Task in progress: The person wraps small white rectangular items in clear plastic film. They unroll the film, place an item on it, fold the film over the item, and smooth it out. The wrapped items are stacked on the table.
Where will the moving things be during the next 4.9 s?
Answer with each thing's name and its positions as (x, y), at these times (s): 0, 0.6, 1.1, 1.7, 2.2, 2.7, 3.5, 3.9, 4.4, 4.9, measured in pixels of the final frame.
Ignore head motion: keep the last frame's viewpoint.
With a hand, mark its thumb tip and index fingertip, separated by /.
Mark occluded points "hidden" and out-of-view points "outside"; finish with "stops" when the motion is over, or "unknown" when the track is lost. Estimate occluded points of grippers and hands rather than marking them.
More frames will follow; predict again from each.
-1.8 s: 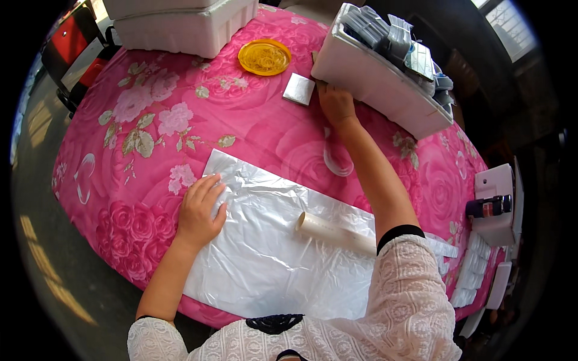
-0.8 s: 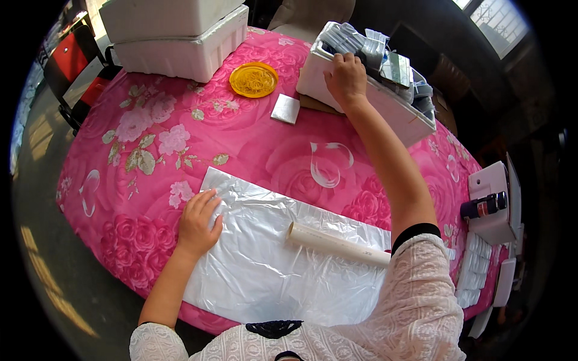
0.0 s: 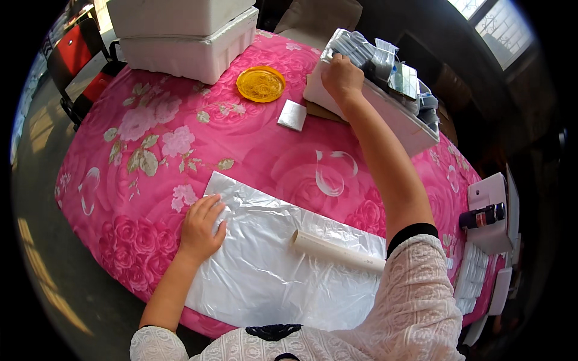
open white foam box filled with packets: (375, 90) (376, 96) (378, 98) (375, 97) (375, 100) (376, 100) (375, 105) stops
long cream-white tube: (352, 258) (352, 258) (352, 258) (352, 258) (352, 258) (352, 258) (353, 253) (349, 258) (310, 286) (325, 286)
left hand: (222, 223)/(222, 206) (222, 222)/(221, 206) (220, 221)/(221, 205) (223, 221)/(222, 203) (307, 132)/(299, 106) (296, 131)/(301, 113) (232, 240)/(230, 211) unknown
right hand: (331, 71)/(335, 63) (341, 93)/(352, 80) (334, 95)/(345, 84) (328, 82)/(338, 72) (326, 82)/(336, 72) (326, 80)/(335, 70) (343, 259)/(348, 236) (361, 286)/(371, 268) (344, 304)/(355, 286) (424, 295)/(429, 288)

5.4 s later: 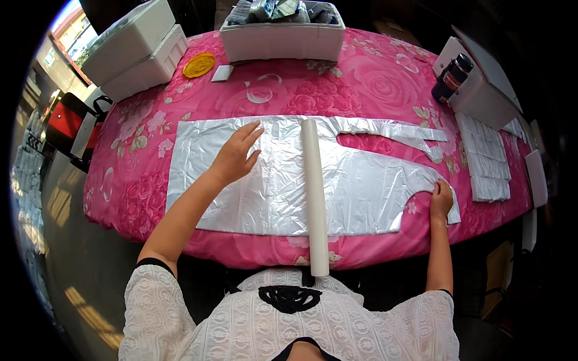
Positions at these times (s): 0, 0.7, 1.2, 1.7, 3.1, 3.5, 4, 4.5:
long cream-white tube: (315, 194) (315, 194) (315, 194) (315, 194) (320, 191) (320, 190) (324, 190) (329, 195)
thin translucent white plastic apron: (300, 178) (300, 178) (300, 178) (300, 178) (300, 178) (300, 178) (336, 180) (312, 192)
left hand: (257, 152)/(263, 130) (217, 84)/(218, 84) (218, 80)/(217, 80) (216, 85)/(218, 78) (333, 235)/(338, 208) (334, 234)/(338, 207) (336, 233)/(340, 206) (280, 196)/(281, 196)
right hand: (438, 185)/(439, 182) (443, 194)/(443, 191) (443, 193)/(443, 191) (443, 194)/(443, 191) (431, 182)/(436, 174) (441, 185)/(442, 184) (434, 183)/(436, 180) (320, 249)/(325, 237)

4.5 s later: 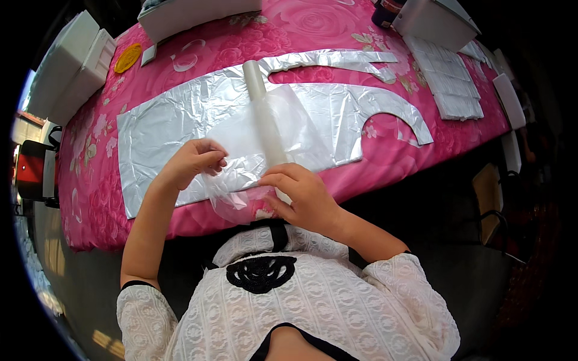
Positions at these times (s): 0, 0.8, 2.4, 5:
thin translucent white plastic apron: (264, 144) (266, 130) (237, 125) (262, 125)
left hand: (217, 152)/(220, 153) (251, 147)/(250, 120) (260, 154)/(254, 123) unknown
right hand: (269, 196)/(269, 181) (280, 213)/(298, 211) (154, 196)/(138, 182) (287, 142)/(291, 122)

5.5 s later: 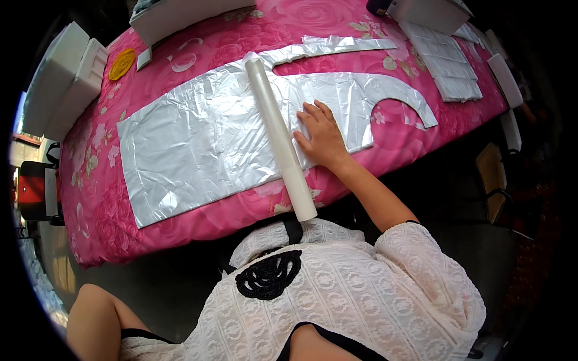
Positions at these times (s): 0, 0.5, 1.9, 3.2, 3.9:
long cream-white tube: (279, 137) (279, 137) (151, 178) (212, 135) (220, 139)
thin translucent white plastic apron: (270, 120) (270, 120) (161, 157) (215, 97) (222, 103)
right hand: (297, 134)/(300, 114) (301, 142)/(297, 121) (138, 187)/(128, 169) (190, 123)/(193, 111) (203, 159)/(208, 143)

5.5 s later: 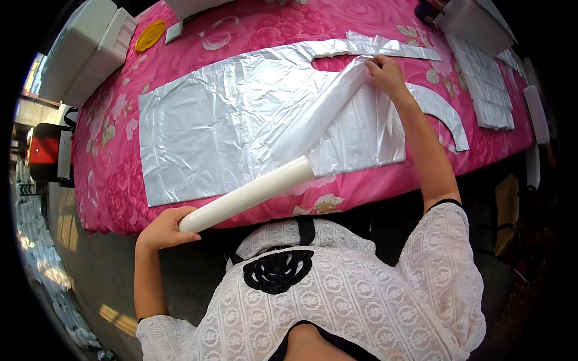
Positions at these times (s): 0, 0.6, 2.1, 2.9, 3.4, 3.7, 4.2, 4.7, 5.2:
long cream-white tube: (248, 196) (280, 124) (284, 72) (283, 77) stops
thin translucent white plastic apron: (323, 113) (300, 104) (293, 147) (296, 165) (298, 142) (293, 128) (289, 124) (295, 125) (290, 129)
left hand: (200, 239)/(203, 218) (283, 193)/(287, 148) (285, 213)/(311, 189) (281, 184)/(292, 166) (280, 158)/(281, 141) (295, 161)/(288, 130) (298, 162)/(289, 130) (279, 147)/(289, 130) (282, 151)/(276, 133)
right hand: (366, 62)/(367, 65) (318, 63)/(320, 60) (305, 76)/(294, 59) (316, 176)/(298, 157) (308, 148)/(307, 147) (301, 129)/(310, 141) (304, 143)/(297, 120) (314, 132)/(295, 121) (306, 134)/(309, 136)

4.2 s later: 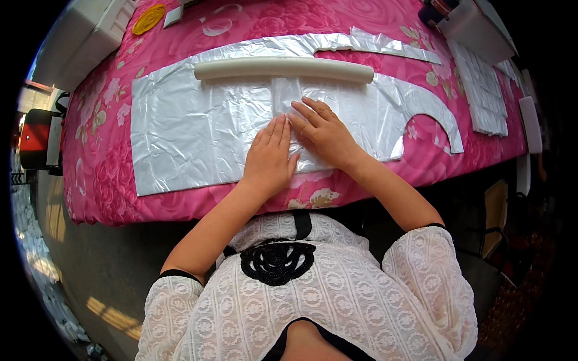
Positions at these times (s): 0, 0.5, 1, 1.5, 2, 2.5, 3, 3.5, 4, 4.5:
long cream-white tube: (284, 67) (284, 67) (284, 67) (284, 67) (284, 67) (284, 67) (284, 67) (284, 67) (285, 68) (283, 105)
thin translucent white plastic apron: (289, 116) (294, 117) (289, 120) (289, 117) (293, 129) (259, 142) (228, 187) (181, 31) (186, 22) (186, 22)
left hand: (294, 154)/(286, 122) (275, 139)/(287, 121) (279, 143)/(273, 124) (284, 125)/(269, 92) (310, 148)/(285, 100) (239, 203)/(245, 203) (225, 197)/(225, 190) (167, 38)/(159, 39) (231, 109)/(226, 80) (304, 149)/(298, 106)
right hand: (301, 136)/(296, 112) (312, 125)/(293, 112) (304, 127)/(306, 129) (301, 119)/(309, 127) (311, 137)/(317, 124) (241, 154)/(240, 126) (243, 184)/(239, 173) (265, 174)/(259, 160) (323, 80)/(325, 55) (344, 115)/(343, 94)

